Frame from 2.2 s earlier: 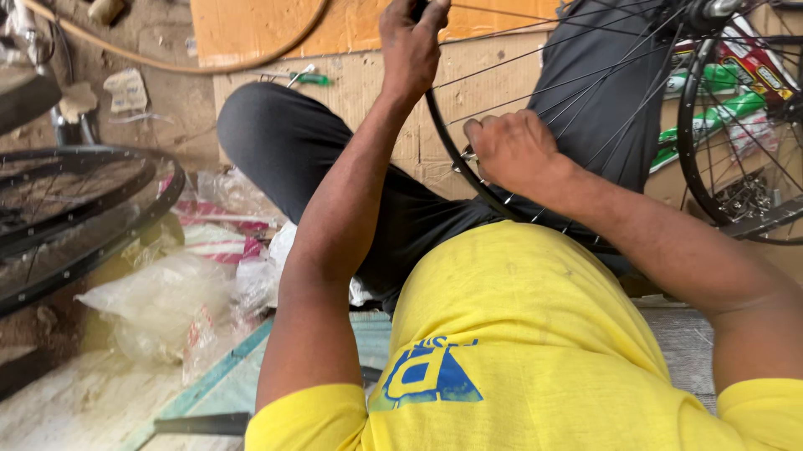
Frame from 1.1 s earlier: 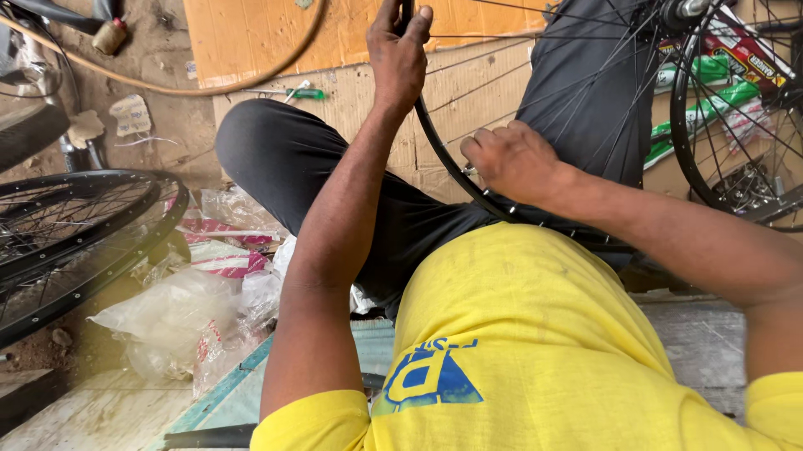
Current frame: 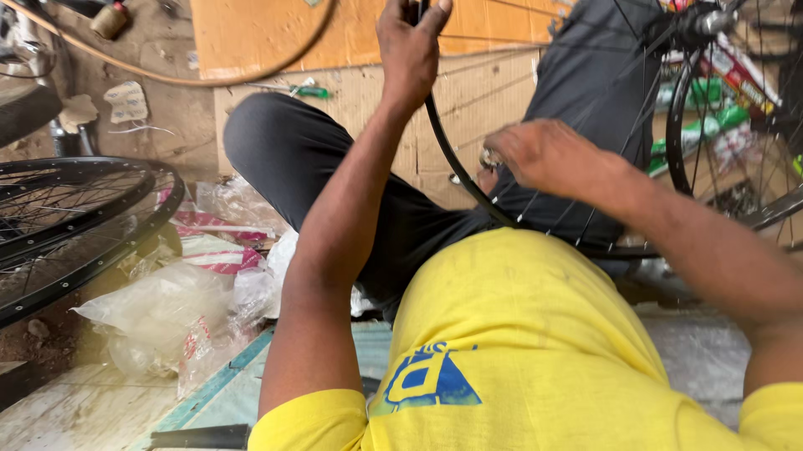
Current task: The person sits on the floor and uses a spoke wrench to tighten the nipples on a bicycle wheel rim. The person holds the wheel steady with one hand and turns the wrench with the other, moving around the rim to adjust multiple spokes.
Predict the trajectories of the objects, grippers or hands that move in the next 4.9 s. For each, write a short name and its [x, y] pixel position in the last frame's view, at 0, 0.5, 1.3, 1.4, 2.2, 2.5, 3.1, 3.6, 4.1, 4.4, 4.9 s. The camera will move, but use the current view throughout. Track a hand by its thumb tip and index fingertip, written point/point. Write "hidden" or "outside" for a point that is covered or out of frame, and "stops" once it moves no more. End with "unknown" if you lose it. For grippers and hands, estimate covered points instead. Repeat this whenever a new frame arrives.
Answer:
black spoked bicycle wheel: [671, 33] [653, 22] [653, 19] [652, 18] [655, 18] [649, 20] [667, 18] [650, 45] [640, 50] [641, 57] [645, 46]
round metal spoke wrench: [489, 157] [481, 148] [475, 155] [475, 155] [477, 152] [474, 154] [468, 150] [492, 153] [490, 169] [490, 160] [482, 169]
left hand: [444, 2]/[433, 7] [440, 13]/outside [447, 13]/outside [445, 11]/outside [440, 14]/outside [439, 11]/outside [438, 2]/outside [430, 13]/[436, 34] [428, 18]/[435, 50] [438, 34]/[434, 56] [426, 16]/[433, 39]
right hand: [500, 155]/[492, 146] [507, 159]/[486, 136] [489, 174]/[483, 138] [486, 169]/[479, 144] [485, 171]/[473, 143] [487, 180]/[478, 163] [488, 173]/[475, 140] [492, 155]/[497, 143] [487, 176]/[496, 166] [484, 163]/[504, 156] [492, 183]/[490, 162]

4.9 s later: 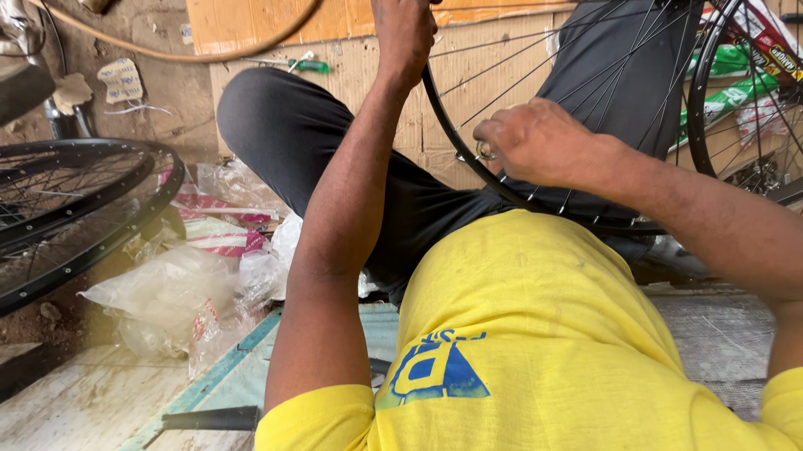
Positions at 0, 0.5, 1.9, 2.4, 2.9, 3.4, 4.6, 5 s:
black spoked bicycle wheel: [665, 10] outside outside outside outside outside outside outside
round metal spoke wrench: [486, 149] [484, 149] [504, 120] [468, 128] [474, 131] stops
left hand: outside/[433, 10] outside outside outside outside outside outside outside
right hand: [496, 164]/[494, 141] [494, 167]/[486, 152] [506, 127]/[508, 115] [477, 141]/[466, 133] [486, 152]/[478, 134] [487, 150]/[476, 130] [482, 147]/[467, 114] [484, 152]/[482, 139]

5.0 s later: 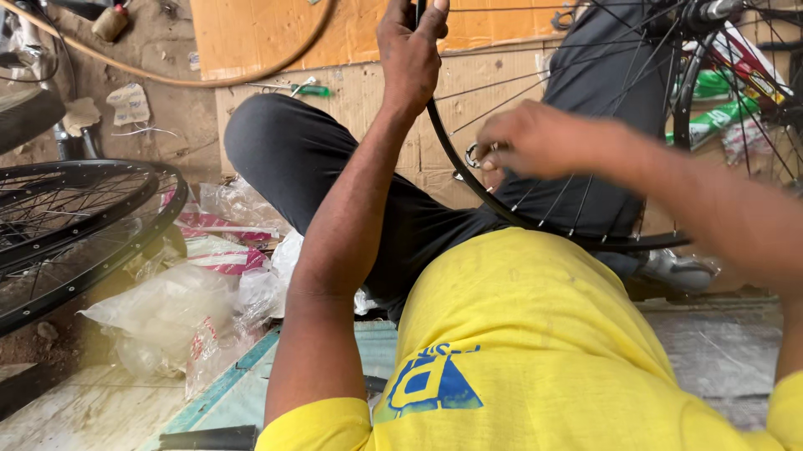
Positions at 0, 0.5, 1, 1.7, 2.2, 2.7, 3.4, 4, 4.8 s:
black spoked bicycle wheel: [684, 20] [683, 11] [680, 10] outside [664, 24] [655, 45] [675, 37] [673, 25] [670, 10]
round metal spoke wrench: [478, 155] [477, 149] [492, 138] [489, 143] [498, 135] [508, 126] [488, 133] [491, 131] [488, 139]
left hand: [440, 3]/[438, 18] outside/[442, 2] outside/[454, 16] outside [433, 14]/[432, 27] [425, 23]/[426, 52] [446, 17]/[443, 50] unknown
right hand: [487, 174]/[484, 162] [496, 179]/[495, 139] [487, 160]/[482, 136] [487, 163]/[485, 145] [505, 137]/[501, 140] [523, 130]/[516, 114] [500, 138]/[487, 124] [505, 156]/[493, 134] [492, 153]/[480, 127]

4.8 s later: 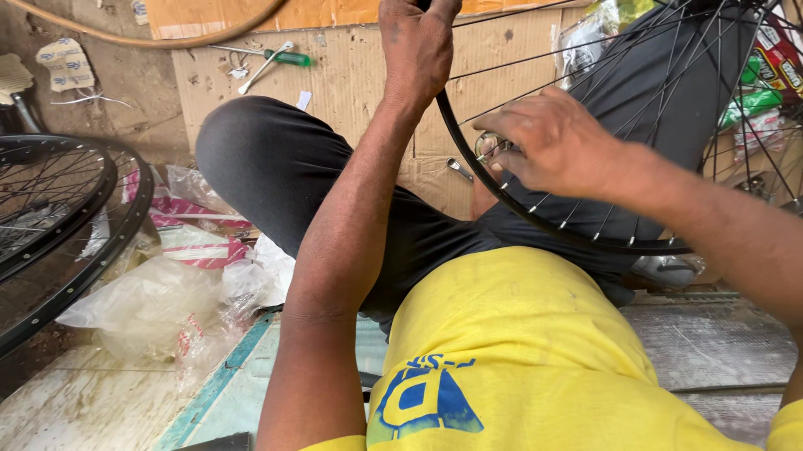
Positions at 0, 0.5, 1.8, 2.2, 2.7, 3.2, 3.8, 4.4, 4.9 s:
black spoked bicycle wheel: [715, 10] [711, 6] [718, 3] [707, 2] [704, 2] outside outside outside [702, 12]
round metal spoke wrench: [492, 147] [486, 151] [484, 153] [520, 125] [496, 151] [508, 135] [487, 151] [496, 171] [494, 168]
left hand: outside/[441, 22] outside/[444, 8] outside outside outside/[443, 18] outside/[444, 16] outside outside outside
right hand: [495, 163]/[483, 132] [494, 137]/[493, 126] [489, 165]/[482, 135] [522, 139]/[529, 124] [490, 160]/[505, 143] [515, 135]/[519, 131] [500, 158]/[494, 139] [502, 182]/[489, 141] [504, 179]/[499, 153]

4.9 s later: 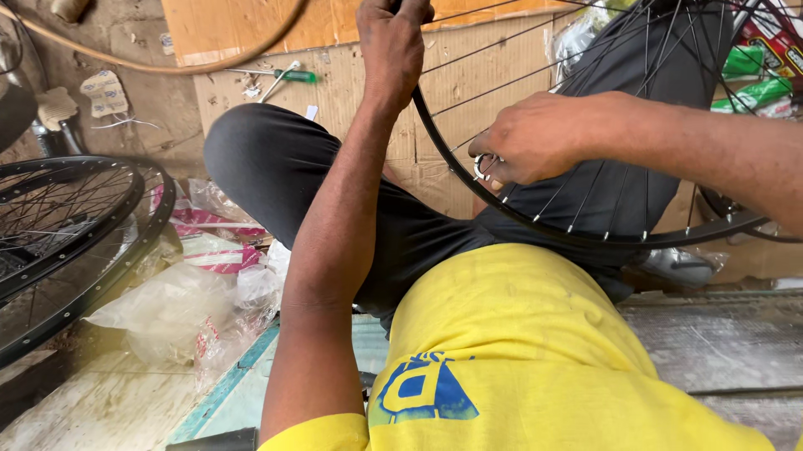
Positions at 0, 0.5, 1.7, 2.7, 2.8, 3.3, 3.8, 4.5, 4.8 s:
right hand: [493, 176]/[489, 153] [494, 155]/[497, 153] [479, 175]/[479, 142] [484, 177]/[480, 153] [482, 172]/[481, 155] stops

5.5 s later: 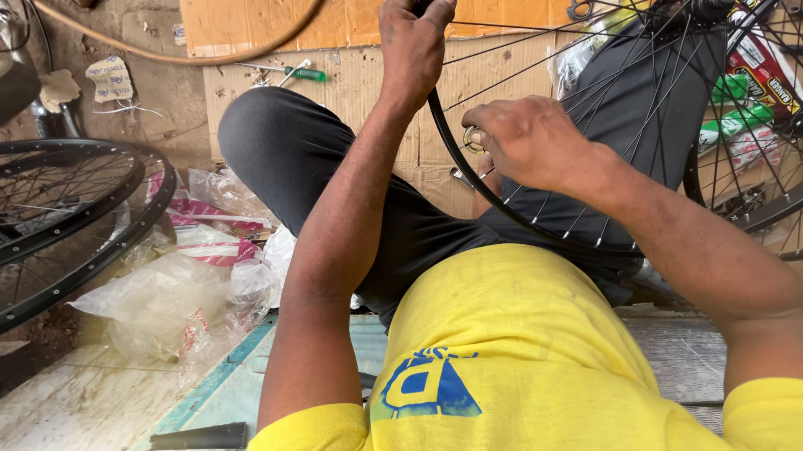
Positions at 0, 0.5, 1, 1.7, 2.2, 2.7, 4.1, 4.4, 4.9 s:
round metal spoke wrench: [476, 138] [482, 155] [475, 162] [480, 163] [488, 163] [488, 162] [501, 150] stops
left hand: outside/[448, 12] outside outside outside/[445, 6] unknown
right hand: [481, 140]/[469, 128] [488, 177]/[491, 147] [494, 164]/[486, 147] [491, 178]/[486, 148] [498, 182]/[489, 162] [490, 190]/[489, 154] [499, 161]/[515, 142] [486, 164]/[506, 151] [505, 149]/[508, 149]

